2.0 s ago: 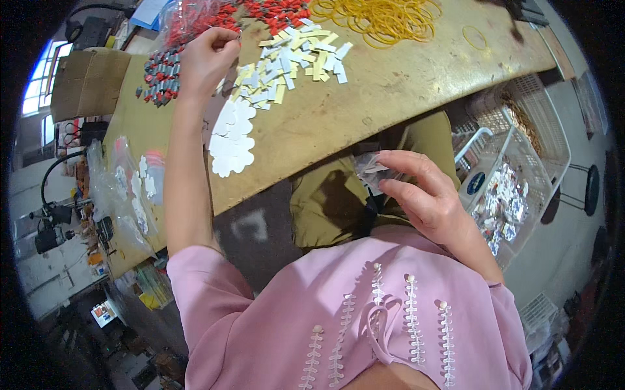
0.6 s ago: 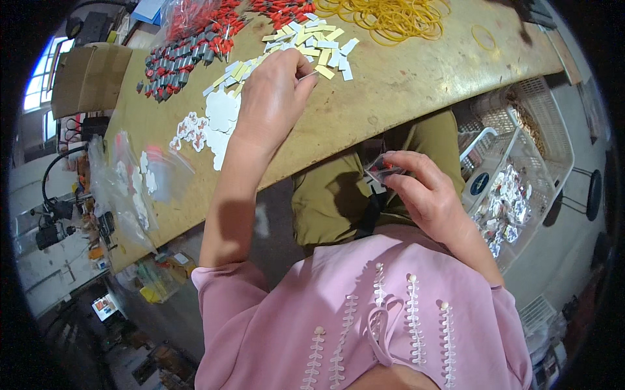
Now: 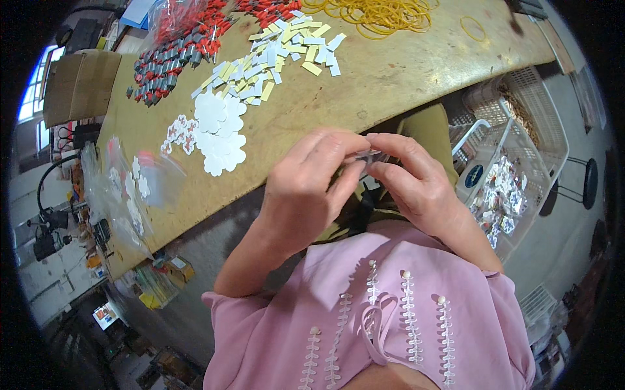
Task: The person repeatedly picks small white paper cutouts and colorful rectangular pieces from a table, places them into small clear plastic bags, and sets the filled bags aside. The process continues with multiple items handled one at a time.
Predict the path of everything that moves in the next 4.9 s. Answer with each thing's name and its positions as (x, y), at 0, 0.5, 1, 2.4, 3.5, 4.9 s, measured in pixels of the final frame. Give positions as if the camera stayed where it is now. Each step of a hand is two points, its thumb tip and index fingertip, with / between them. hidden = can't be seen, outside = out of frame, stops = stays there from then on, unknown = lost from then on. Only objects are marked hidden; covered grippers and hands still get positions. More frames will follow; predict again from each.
small clear zip bag: (365, 159) (373, 164) (380, 159) (364, 185) (363, 174) hidden
yellow rubber band: hidden (374, 32) (357, 37) (355, 178) (363, 178) hidden
left hand: (352, 158)/(356, 148) (365, 41)/(365, 32) (358, 46)/(348, 43) (335, 198)/(343, 190) (343, 174)/(345, 171) (204, 184)/(202, 181)
right hand: (378, 180)/(375, 164) (390, 183)/(383, 171) (395, 178)/(395, 166) (373, 201)/(365, 193) (385, 164)/(382, 162) (426, 147)/(422, 143)

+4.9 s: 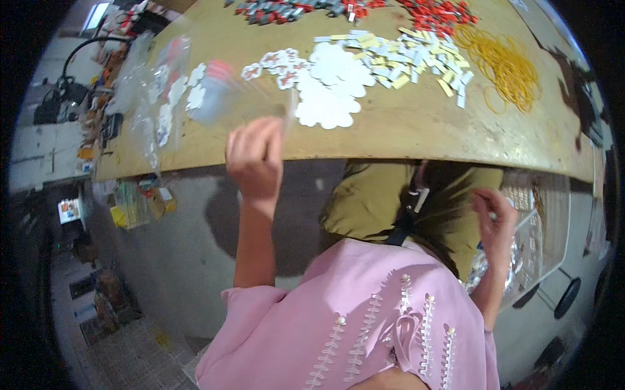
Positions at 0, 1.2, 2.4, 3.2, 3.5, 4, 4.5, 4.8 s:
small clear zip bag: (286, 109) (431, 186) (399, 214) (409, 206) (408, 206) (412, 204) stops
left hand: (274, 128)/(275, 123) (418, 206)/(415, 201) (341, 86)/(331, 57) (340, 75)/(327, 64) (334, 68)/(321, 61) (346, 75)/(324, 58) stops
right hand: (477, 197)/(476, 193) (425, 195)/(427, 209) (425, 227)/(420, 217) (426, 219)/(425, 211) stops

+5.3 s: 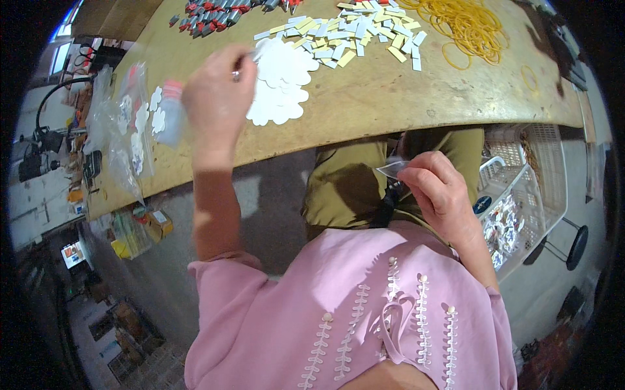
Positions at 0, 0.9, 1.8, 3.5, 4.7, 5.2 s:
small clear zip bag: (393, 170) (368, 174) (377, 170) (378, 173) (370, 172) (358, 170)
large white paper cutout: (239, 70) (364, 175) (377, 169) hidden hidden hidden
small printed paper cutout: (203, 84) (203, 84) (203, 84) (208, 84) (253, 149) (342, 188)
left hand: (250, 55)/(245, 53) (339, 180)/(344, 174) (355, 176)/(364, 160) (202, 94)/(196, 81) (255, 161)/(251, 147) (326, 191)/(324, 184)
right hand: (410, 184)/(405, 175) (389, 190)/(380, 177) (392, 184)/(379, 178) (401, 183)/(397, 176) (395, 186)/(390, 177) (383, 199)/(381, 183)

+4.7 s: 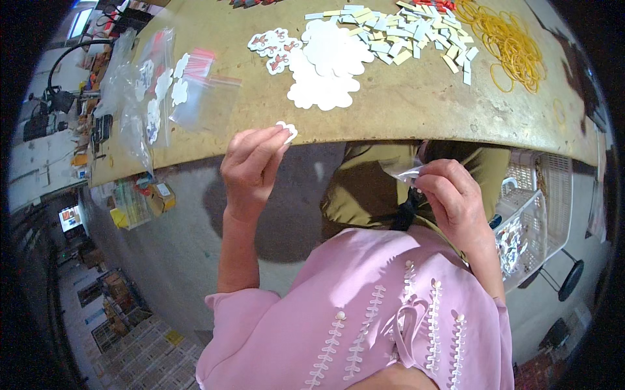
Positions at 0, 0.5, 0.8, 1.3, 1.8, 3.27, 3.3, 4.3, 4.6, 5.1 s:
small clear zip bag: (404, 174) (394, 171) (405, 171) (417, 171) (424, 171) (444, 173) (445, 174) (427, 166) (432, 163) (438, 166)
small printed paper cutout: (286, 132) (388, 187) hidden hidden hidden hidden hidden hidden hidden hidden
yellow and white rectangular piece: hidden hidden hidden hidden (392, 70) (459, 170) (459, 172) hidden hidden hidden
gray and red cylindrical part: hidden hidden hidden hidden hidden hidden hidden outside outside (443, 161)
left hand: (286, 145)/(285, 129) (364, 187)/(366, 180) (397, 189)/(408, 183) (393, 64)/(382, 51) (390, 79)/(388, 69) (447, 167)/(452, 157) (445, 170)/(451, 161) outside (302, 1)/outside (434, 166)/(452, 151)
right hand: (425, 191)/(423, 182) (414, 203)/(416, 187) (412, 208)/(416, 193) (429, 198)/(432, 185) (435, 196)/(437, 182) (447, 187)/(454, 176) (447, 187)/(453, 177) (440, 195)/(441, 182) (446, 192)/(447, 180) (439, 186)/(438, 168)

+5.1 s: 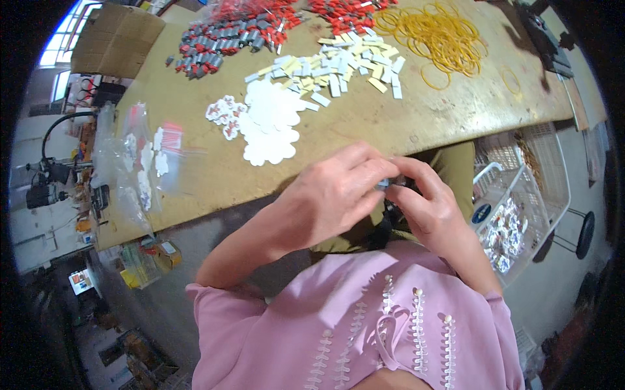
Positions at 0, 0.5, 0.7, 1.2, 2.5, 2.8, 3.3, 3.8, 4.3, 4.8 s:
small clear zip bag: (390, 185) (397, 180) (402, 175) (412, 185) (405, 189) (399, 194) (396, 187) (394, 199) (391, 206) (400, 210)
small red part: hidden (282, 37) (297, 50) hidden hidden hidden hidden hidden hidden hidden
left hand: (378, 189)/(389, 171) (280, 43)/(274, 41) (299, 58)/(298, 52) (411, 176)/(421, 168) (386, 202)/(398, 192) (384, 205)/(394, 186) (386, 202)/(384, 185) (376, 194)/(381, 195) (387, 195)/(384, 195) (373, 212)/(374, 212)
right hand: (396, 203)/(389, 187) (415, 203)/(408, 194) (417, 198)/(412, 185) (418, 200)/(414, 188) (414, 205)/(410, 192) (408, 208)/(404, 195) (413, 198)/(413, 193) (420, 188)/(417, 181) (409, 195)/(408, 192) (421, 203)/(417, 201)

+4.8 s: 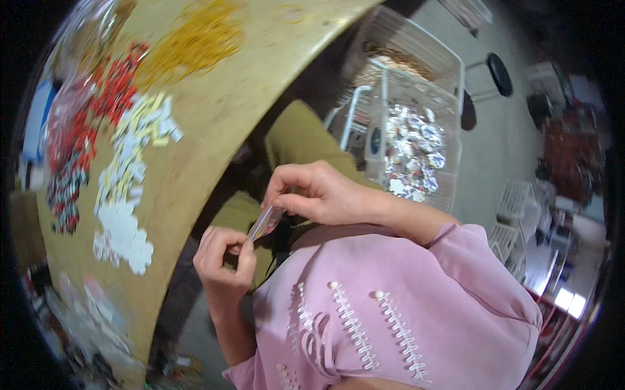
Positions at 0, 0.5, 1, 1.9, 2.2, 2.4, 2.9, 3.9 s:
small clear zip bag: hidden hidden (117, 299) (228, 236) (224, 212) (228, 209) (240, 224) (247, 244)
left hand: (245, 241)/(242, 243) (244, 228)/(239, 229) (123, 297)/(125, 301) (232, 251)/(215, 253) (236, 237)/(226, 239) (233, 233)/(227, 238) (252, 249)/(243, 254) (132, 227)/(124, 222)
right hand: (277, 201)/(275, 201) (431, 110)/(429, 104) (306, 146)/(300, 141) (234, 246)/(251, 247) (228, 231)/(246, 234) (231, 231)/(251, 233) (244, 210)/(254, 220) (271, 237)/(253, 240)

